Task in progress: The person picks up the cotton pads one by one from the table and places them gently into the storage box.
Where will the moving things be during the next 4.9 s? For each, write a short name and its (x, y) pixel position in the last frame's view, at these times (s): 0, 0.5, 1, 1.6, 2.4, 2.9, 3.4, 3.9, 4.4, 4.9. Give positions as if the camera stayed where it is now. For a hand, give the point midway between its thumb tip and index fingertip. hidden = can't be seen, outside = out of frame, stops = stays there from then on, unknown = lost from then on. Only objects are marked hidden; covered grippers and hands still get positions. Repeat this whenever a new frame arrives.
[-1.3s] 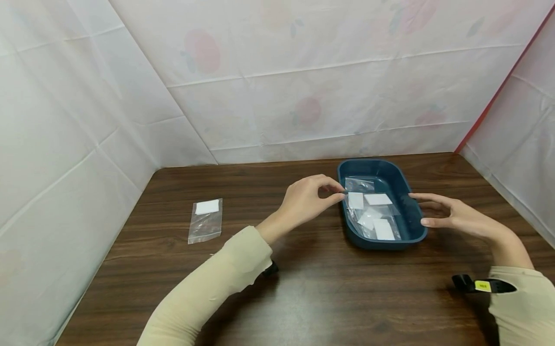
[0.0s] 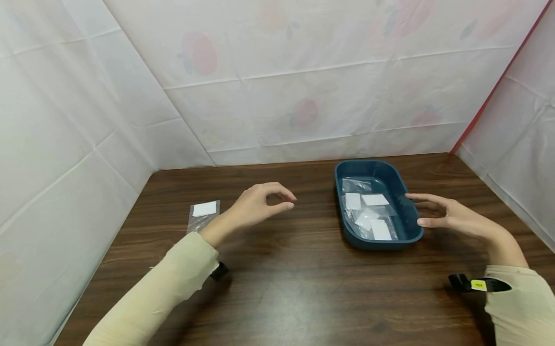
left hand: (287, 204) (266, 208) (247, 209) (230, 213) (212, 216) (209, 225) (209, 229) (209, 231) (210, 228) (209, 224)

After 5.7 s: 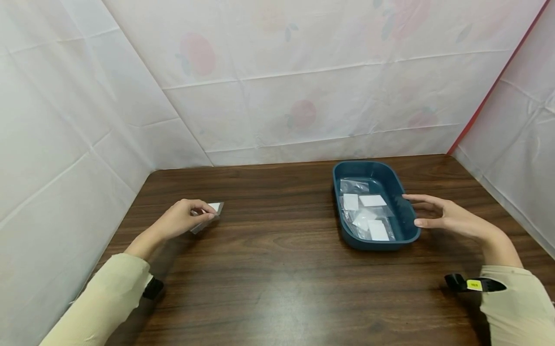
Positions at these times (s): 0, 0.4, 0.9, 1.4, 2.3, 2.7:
cotton pad in clear plastic bag: (208, 216) (213, 212) (215, 207) (223, 205) (249, 197) (260, 196)
left hand: (206, 216) (207, 210) (213, 203) (222, 197) (247, 188) (259, 187)

